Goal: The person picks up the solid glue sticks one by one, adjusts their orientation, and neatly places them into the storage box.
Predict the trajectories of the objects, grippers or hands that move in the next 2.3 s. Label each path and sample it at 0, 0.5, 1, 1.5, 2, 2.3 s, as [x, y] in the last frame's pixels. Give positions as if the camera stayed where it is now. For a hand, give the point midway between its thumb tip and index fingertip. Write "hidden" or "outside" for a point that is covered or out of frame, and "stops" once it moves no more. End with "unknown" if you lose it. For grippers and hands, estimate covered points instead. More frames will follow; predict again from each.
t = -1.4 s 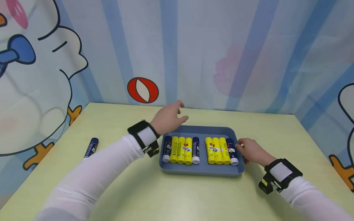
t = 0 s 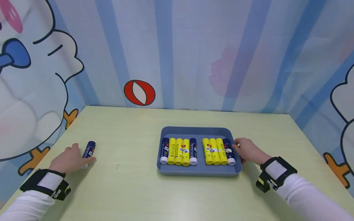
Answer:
dark blue glue stick: [88, 152] [88, 152] [94, 151] [138, 140] [174, 139] [188, 137]
left hand: [92, 150] [93, 154] [101, 150] [142, 139] [175, 136] [187, 133]

